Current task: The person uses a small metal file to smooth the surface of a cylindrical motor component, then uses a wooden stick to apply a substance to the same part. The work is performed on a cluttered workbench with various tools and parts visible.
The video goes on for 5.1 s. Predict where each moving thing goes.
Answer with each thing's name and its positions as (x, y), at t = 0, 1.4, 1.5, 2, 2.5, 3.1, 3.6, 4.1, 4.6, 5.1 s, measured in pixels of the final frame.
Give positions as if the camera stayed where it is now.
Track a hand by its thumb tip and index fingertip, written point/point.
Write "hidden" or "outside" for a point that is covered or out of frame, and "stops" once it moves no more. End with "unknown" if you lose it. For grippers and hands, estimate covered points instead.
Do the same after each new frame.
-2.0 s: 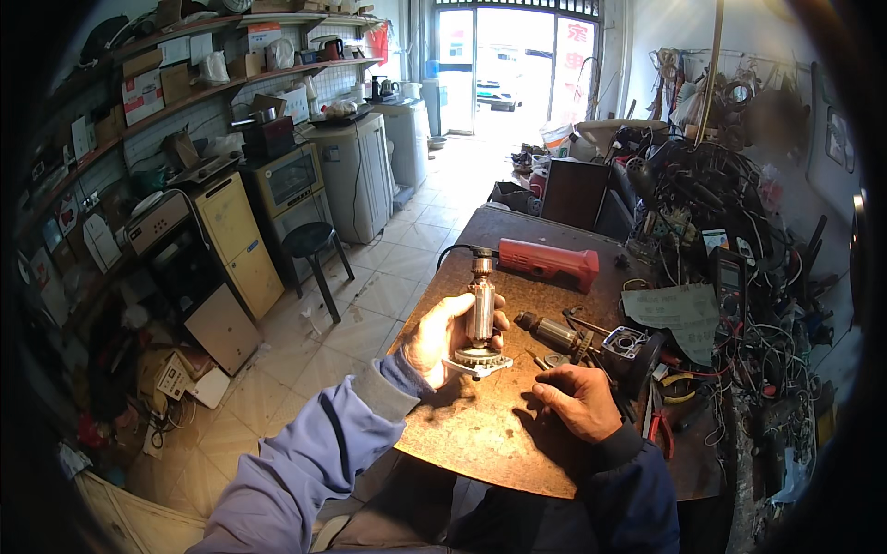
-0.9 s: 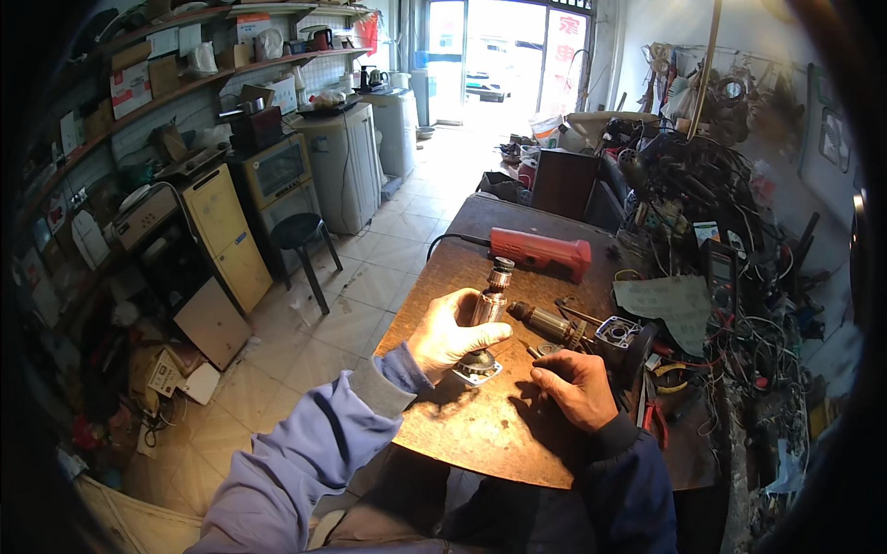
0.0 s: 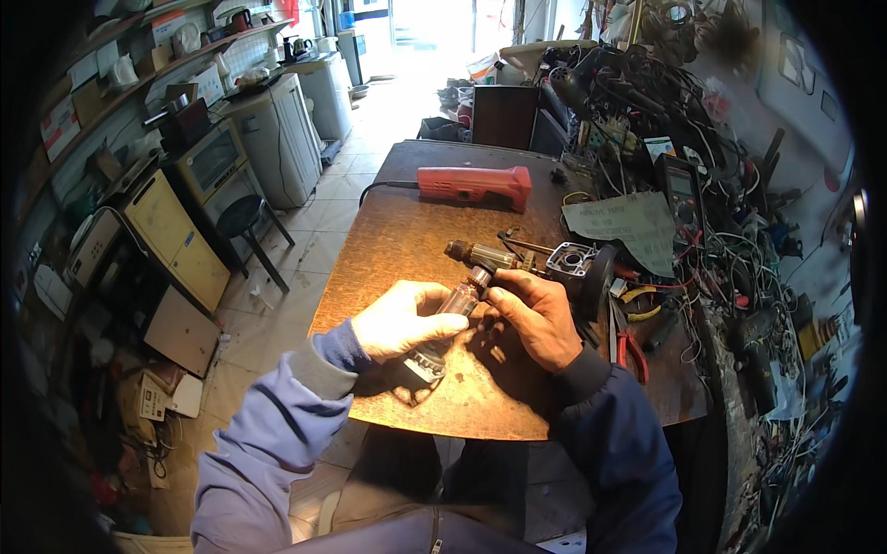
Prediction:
motor armature with metal end plate: (453, 313) (456, 312) (456, 312) (457, 313) (457, 313) (430, 345) (431, 344) (429, 352) (411, 328) (413, 321)
left hand: (465, 323)/(464, 314) (473, 337)/(467, 312) (474, 339)/(466, 312) (476, 345)/(464, 319) (476, 326)/(466, 319) (444, 355)/(436, 347) (442, 364)/(439, 341) (438, 370)/(431, 349) (425, 337)/(419, 322) (418, 330)/(424, 311)
right hand: (492, 293)/(480, 275) (492, 292)/(482, 280) (492, 292)/(482, 280) (493, 293)/(482, 281) (500, 288)/(487, 278) (520, 308)/(522, 298) (515, 312)/(511, 294) (561, 266)/(564, 258) (510, 314)/(520, 308) (514, 312)/(515, 304)

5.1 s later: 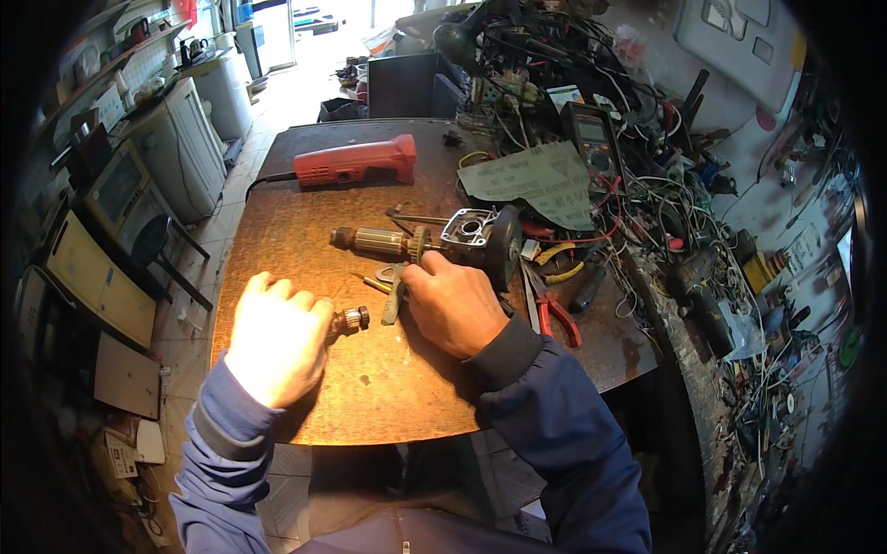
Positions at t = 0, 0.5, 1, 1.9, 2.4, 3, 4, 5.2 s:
motor armature with metal end plate: (308, 325) (313, 322) (315, 324) (305, 317) (306, 304) (283, 300) (286, 277) (315, 293)
left hand: (315, 334)/(317, 312) (334, 332)/(321, 313) (338, 336)/(325, 313) (326, 340)/(316, 313) (320, 323)/(315, 295) (316, 310)/(302, 299) (306, 282)/(300, 259) (337, 305)/(325, 286)
right hand: (416, 295)/(416, 285) (436, 295)/(444, 284) (435, 296)/(422, 273) (402, 310)/(399, 293) (375, 353)/(388, 337) outside (556, 525)/(577, 507) (594, 448)/(605, 435)

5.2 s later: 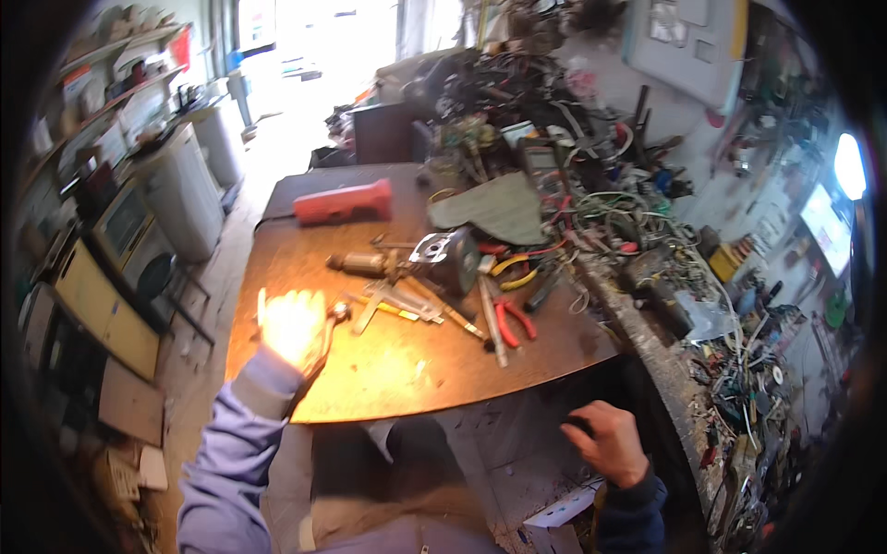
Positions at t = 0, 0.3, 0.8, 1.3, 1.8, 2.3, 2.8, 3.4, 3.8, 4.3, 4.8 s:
motor armature with metal end plate: (305, 312) (284, 316) (277, 312) (271, 306) (271, 300) (305, 312) (307, 320) (299, 323) (308, 321) (305, 324) (300, 329)
long wooden-handled brush: (445, 307) (445, 307) (445, 307) (445, 307) (445, 307) (445, 307) (445, 307) (445, 307) (433, 286) (400, 246) (405, 265)
left hand: (323, 321)/(313, 306) (305, 328)/(295, 305) (297, 325)/(288, 301) (288, 315)/(281, 292) (279, 312)/(277, 284) (325, 322)/(317, 301) (327, 330)/(316, 305) (326, 331)/(315, 311) (330, 329)/(318, 305) (328, 333)/(317, 307) (320, 340)/(318, 306)
right hand: (562, 428)/(571, 416) (508, 404)/(513, 384) (497, 419)/(501, 399) (499, 432)/(507, 422) (504, 437)/(513, 431) (547, 440)/(552, 427) (503, 324)/(503, 308) (470, 329)/(481, 313) (496, 323)/(493, 309) (355, 270)/(355, 271) (366, 288)/(369, 293)

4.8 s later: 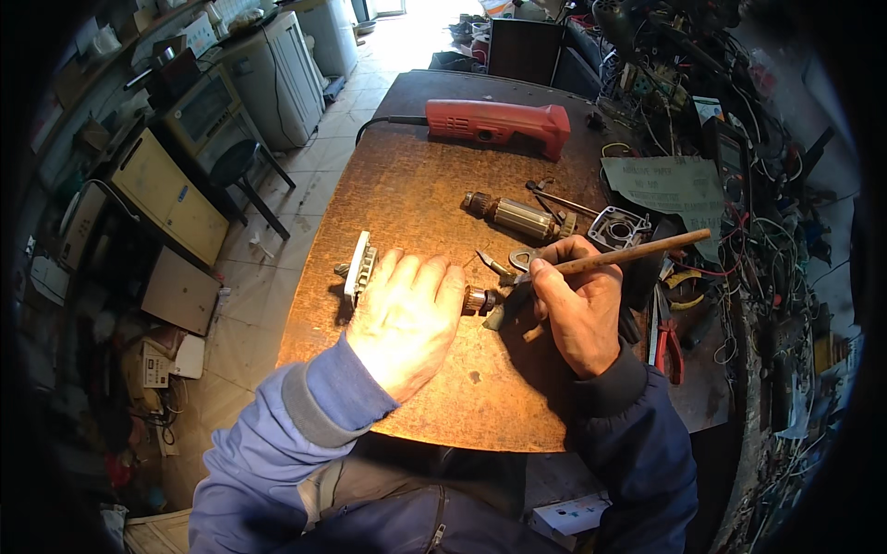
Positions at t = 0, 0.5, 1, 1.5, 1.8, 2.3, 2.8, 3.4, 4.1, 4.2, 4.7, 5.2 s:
long wooden-handled brush: (606, 259) (589, 288) (582, 306) (584, 296) (573, 317) (579, 318) (583, 322) (596, 307) (603, 309) (598, 316) (585, 331) (575, 328)
left hand: (442, 309)/(454, 264) (441, 305)/(452, 272) (443, 302)/(454, 272) (447, 298)/(452, 283) (447, 310)/(456, 270) (443, 307)/(450, 273) (448, 307)/(458, 268) stops
right hand: (531, 262)/(531, 269) (506, 295)/(508, 288) (498, 302)/(495, 287) (509, 293)/(507, 279) (506, 309)/(496, 293) (506, 321)/(498, 312) (507, 316)/(506, 301) (518, 303)/(511, 286) (522, 299)/(520, 289) (514, 305)/(512, 291) (503, 312)/(494, 296) (491, 315)/(493, 297)

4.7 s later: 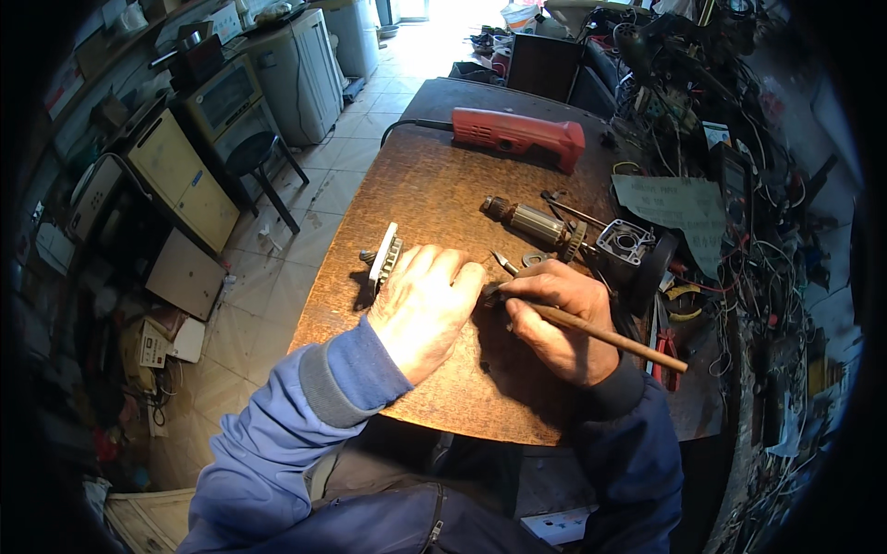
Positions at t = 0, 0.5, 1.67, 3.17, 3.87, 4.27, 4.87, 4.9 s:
long wooden-handled brush: (588, 328) (578, 326) (597, 295) stops

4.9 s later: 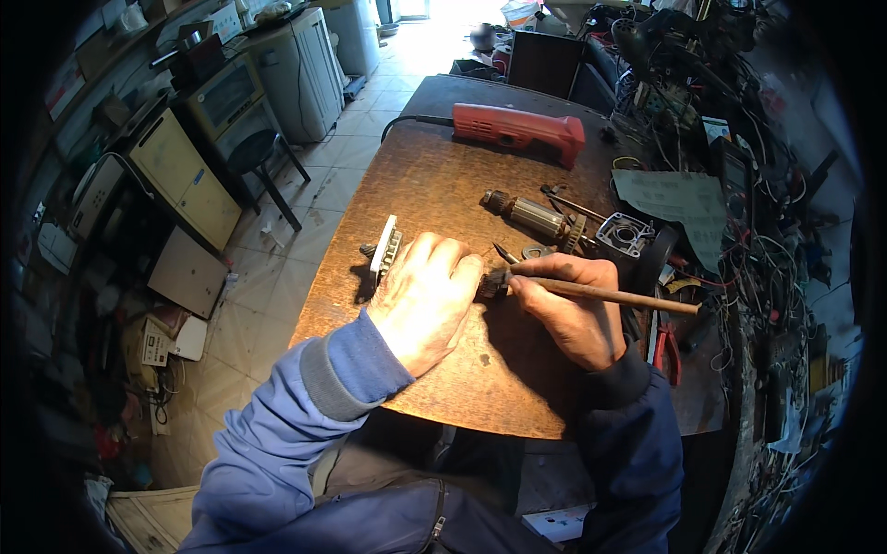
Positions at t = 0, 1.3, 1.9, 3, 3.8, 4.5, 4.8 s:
long wooden-handled brush: (596, 292) (583, 293) (580, 291) (577, 292) (580, 288) (584, 284) (592, 283)

